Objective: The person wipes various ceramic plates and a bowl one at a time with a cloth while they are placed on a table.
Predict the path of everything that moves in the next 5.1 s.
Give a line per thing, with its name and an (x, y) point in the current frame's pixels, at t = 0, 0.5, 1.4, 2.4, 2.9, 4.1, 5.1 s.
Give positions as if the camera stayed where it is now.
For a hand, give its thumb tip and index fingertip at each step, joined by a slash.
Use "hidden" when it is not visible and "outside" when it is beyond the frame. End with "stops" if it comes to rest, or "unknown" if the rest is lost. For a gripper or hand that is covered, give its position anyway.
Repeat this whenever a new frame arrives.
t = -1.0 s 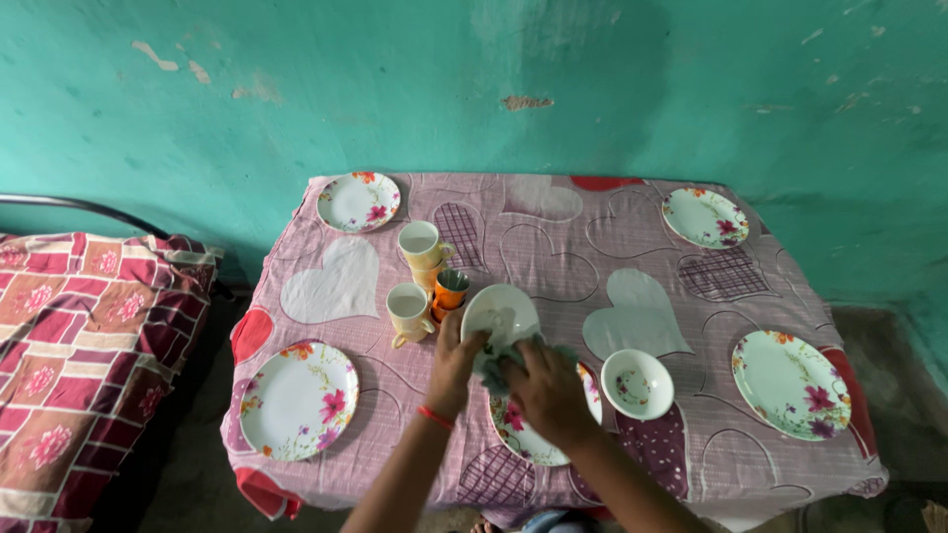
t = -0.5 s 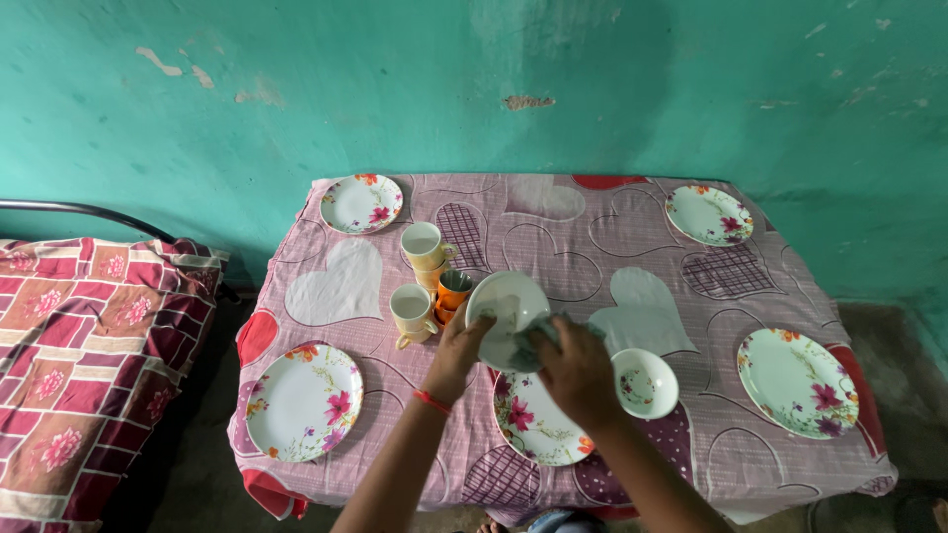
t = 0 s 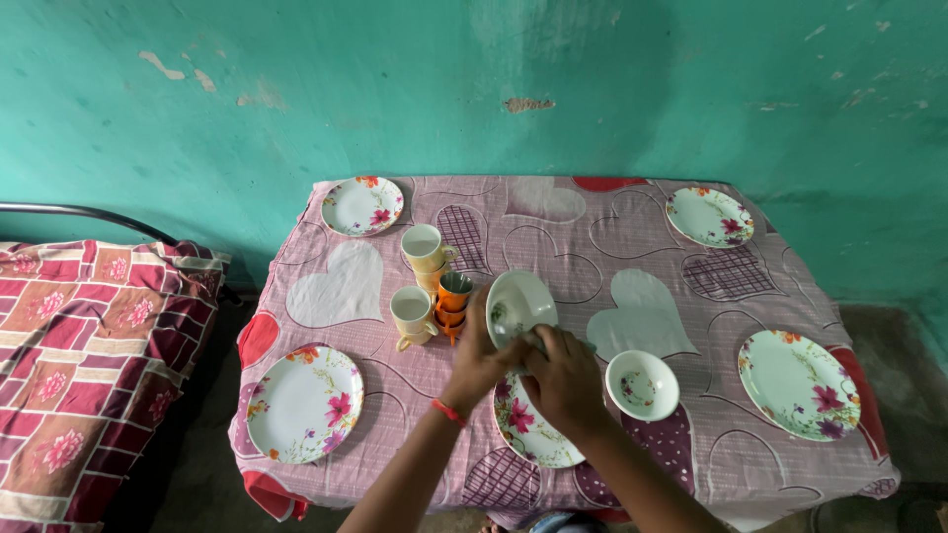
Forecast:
white ceramic bowl with floral motif: (521, 309) (502, 309) (492, 316) (506, 314) (503, 310) stops
teal wiping cloth: (535, 346) (516, 346) (518, 354) (530, 346) (522, 350) (520, 351) (510, 356)
left hand: (524, 340)/(495, 287) (495, 330)/(474, 292) (472, 321)/(465, 293) (499, 339)/(477, 305) (493, 343)/(471, 302) (490, 329)/(479, 291) (485, 335)/(475, 300)

